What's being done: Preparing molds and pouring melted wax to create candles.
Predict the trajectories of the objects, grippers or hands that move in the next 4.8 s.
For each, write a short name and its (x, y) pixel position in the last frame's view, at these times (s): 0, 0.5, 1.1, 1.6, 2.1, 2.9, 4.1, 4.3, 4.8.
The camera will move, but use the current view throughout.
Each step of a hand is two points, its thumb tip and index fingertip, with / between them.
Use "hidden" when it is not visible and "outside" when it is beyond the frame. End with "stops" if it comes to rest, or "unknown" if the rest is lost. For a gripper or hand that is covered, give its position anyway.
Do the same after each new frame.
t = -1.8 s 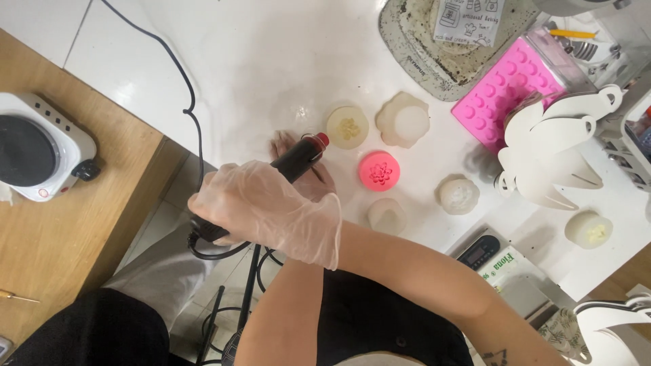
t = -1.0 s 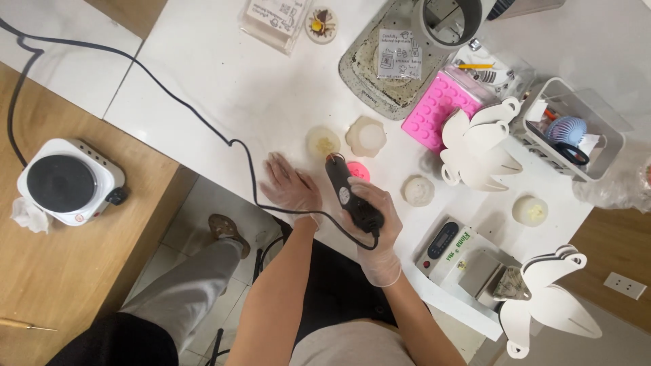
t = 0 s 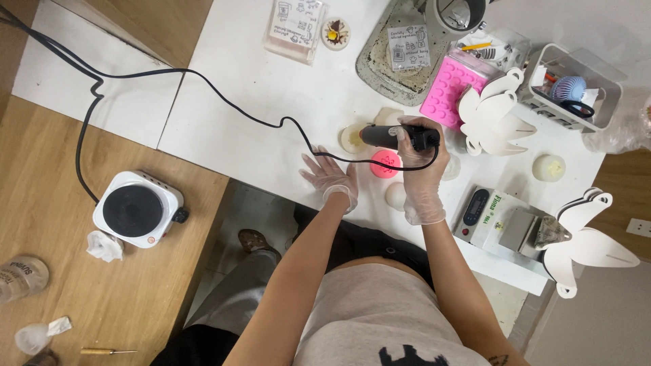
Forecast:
black heat gun with red nozzle: (397, 136) (394, 133) (402, 138) (409, 135) (450, 156) (444, 162) (449, 151) (442, 150) (397, 125)
left hand: (351, 165)/(323, 150) (354, 164)/(325, 150) (355, 163)/(322, 148) (355, 161)/(322, 146) (359, 155)/(323, 140) (362, 156)/(327, 141) (143, 239)/(131, 238) (160, 242)/(132, 241) (142, 265)/(82, 262)
right hand: (400, 130)/(411, 122) (397, 126)/(407, 117) (392, 132)/(404, 122) (397, 127)/(409, 119) (452, 142)/(457, 139) (440, 150)/(448, 145) (448, 134)/(456, 136) (438, 132)/(449, 128) (384, 123)/(396, 111)

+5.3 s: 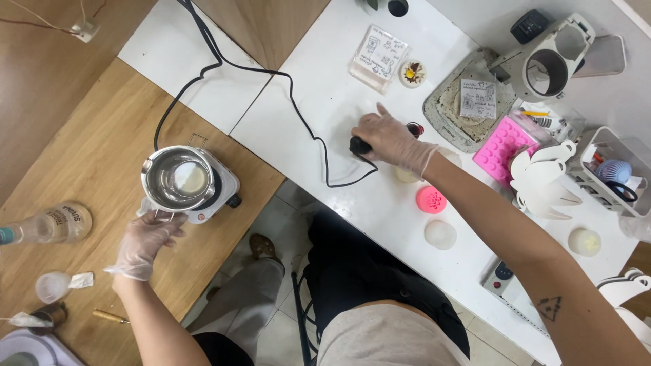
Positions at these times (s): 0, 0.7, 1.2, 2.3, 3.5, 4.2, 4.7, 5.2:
black heat gun with red nozzle: (384, 138) (349, 118) (336, 113) (355, 98) stops
steel melting pot with wire handle: (178, 180) (186, 170) (227, 160) (362, 175) (416, 150) (418, 144) (422, 145) (423, 144)
long gold stirring spoon: hidden (75, 227) (75, 227) (341, 179) (436, 146) (439, 143) stops
left hand: (182, 218)/(177, 218) (210, 220)/(211, 223) (240, 211)/(242, 215) (354, 221)/(353, 226) (398, 186)/(392, 193) (400, 180)/(390, 184) (402, 181)/(393, 184) (401, 180)/(394, 180)
right hand: (359, 152)/(359, 140) (315, 154)/(308, 134) (309, 149)/(306, 124) (367, 229)/(349, 208) (476, 155)/(466, 145) stops

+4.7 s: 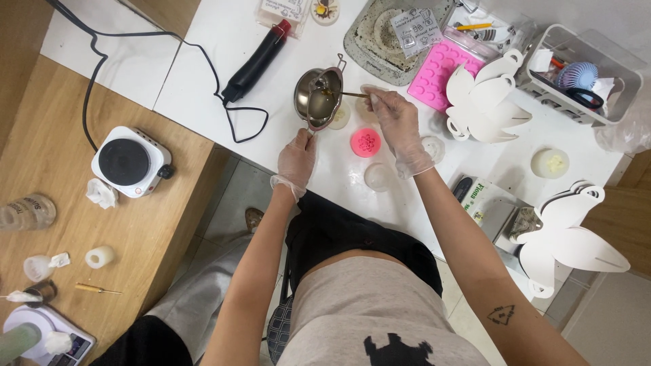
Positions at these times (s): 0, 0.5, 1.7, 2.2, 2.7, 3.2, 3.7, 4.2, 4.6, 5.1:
steel melting pot with wire handle: (318, 98) (319, 96) (325, 97) (327, 97) (330, 97) (333, 98) (335, 100) (332, 100) (333, 100) (325, 99)
long gold stirring spoon: (349, 94) (351, 93) (355, 93) (358, 95) (360, 95) (364, 96) (367, 97) (367, 99) (365, 109) (367, 116)
right hand: (372, 100)/(365, 89) (374, 100)/(367, 89) (376, 101)/(369, 89) (376, 102)/(370, 89) (378, 103)/(371, 89) (384, 109)/(378, 93) (385, 111)/(379, 96) (383, 108)/(381, 98) (386, 119)/(383, 110) (393, 127)/(393, 120)

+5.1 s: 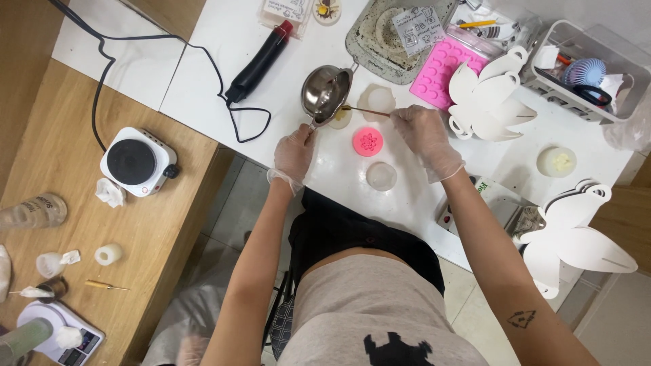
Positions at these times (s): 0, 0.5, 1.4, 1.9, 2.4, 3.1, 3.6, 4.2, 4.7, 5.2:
steel melting pot with wire handle: (325, 94) (315, 99) (268, 138) (223, 192) (176, 197) (119, 191) (112, 168) (109, 161) stops
long gold stirring spoon: (368, 111) (363, 125) (312, 131) (264, 173) (222, 187) (120, 163) stops
left hand: (314, 133)/(309, 138) (314, 138)/(312, 146) (289, 170)/(294, 178) (248, 218)/(259, 222) (202, 217)/(218, 221) (149, 204)/(165, 207) (148, 185)/(160, 185) (81, 193)/(60, 212) (307, 137)/(265, 113) (350, 129)/(312, 96)
right hand: (394, 121)/(394, 115) (386, 129)/(384, 136) (339, 142)/(338, 146) (286, 186)/(286, 186) (228, 197)/(233, 198) (186, 200)/(193, 203) (238, 196)/(239, 198) (295, 184)/(291, 181) (358, 199)/(348, 189) (513, 269)/(501, 241)

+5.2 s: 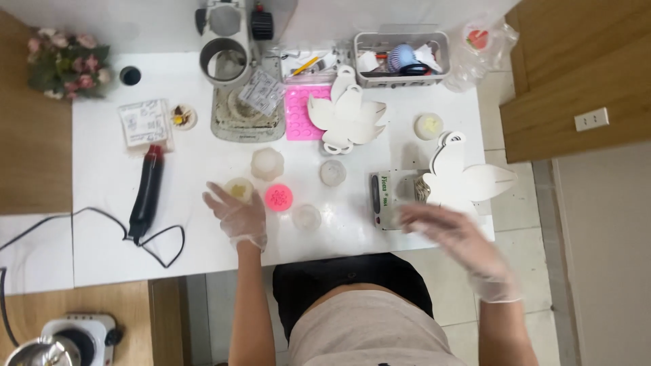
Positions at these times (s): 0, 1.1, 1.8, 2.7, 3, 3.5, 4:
round translucent mold with flower cavity: (239, 190) (239, 190) (239, 190) (243, 177) (240, 175) (236, 172) (296, 175)
stack of white petal-shaped cardboard cutouts: (460, 181) (393, 126) (353, 110) (339, 115) stops
left hand: (256, 190)/(207, 184) (342, 202)/(327, 172) (260, 198)/(217, 193) (249, 192)/(235, 161) (248, 190)/(235, 160) (243, 187)/(232, 157) (295, 197)/(295, 157)
right hand: (418, 227)/(403, 210) (429, 109)/(417, 115) (370, 136)/(391, 121) (251, 183)/(247, 160) (249, 184)/(246, 159) (248, 187)/(247, 160) (304, 197)/(307, 161)

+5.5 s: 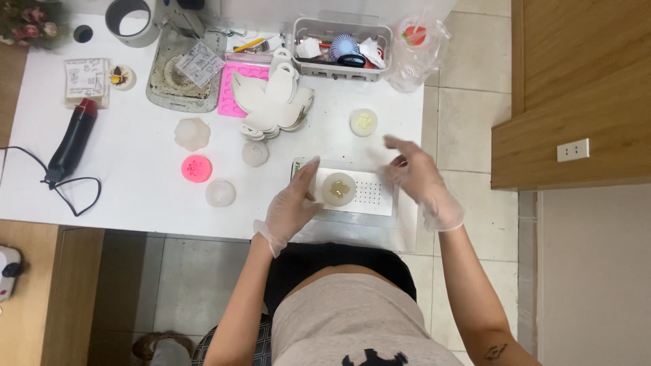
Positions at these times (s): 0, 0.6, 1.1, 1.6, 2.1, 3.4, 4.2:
round translucent mold with cream wax: (363, 122) (370, 123) (397, 92) (231, 145) (148, 216) (52, 299) (77, 278)
left hand: (319, 205)/(315, 158) (275, 227)/(245, 196) (236, 215)/(207, 192) (196, 202)/(192, 181) (130, 237)/(143, 214) (15, 333)/(34, 309) (46, 318)/(60, 324)
right hand: (380, 175)/(379, 145) (367, 135)/(367, 110) (389, 104)/(396, 80) (238, 168)/(215, 120) (162, 238)/(113, 202) (29, 285)/(52, 280) (42, 272)/(67, 274)

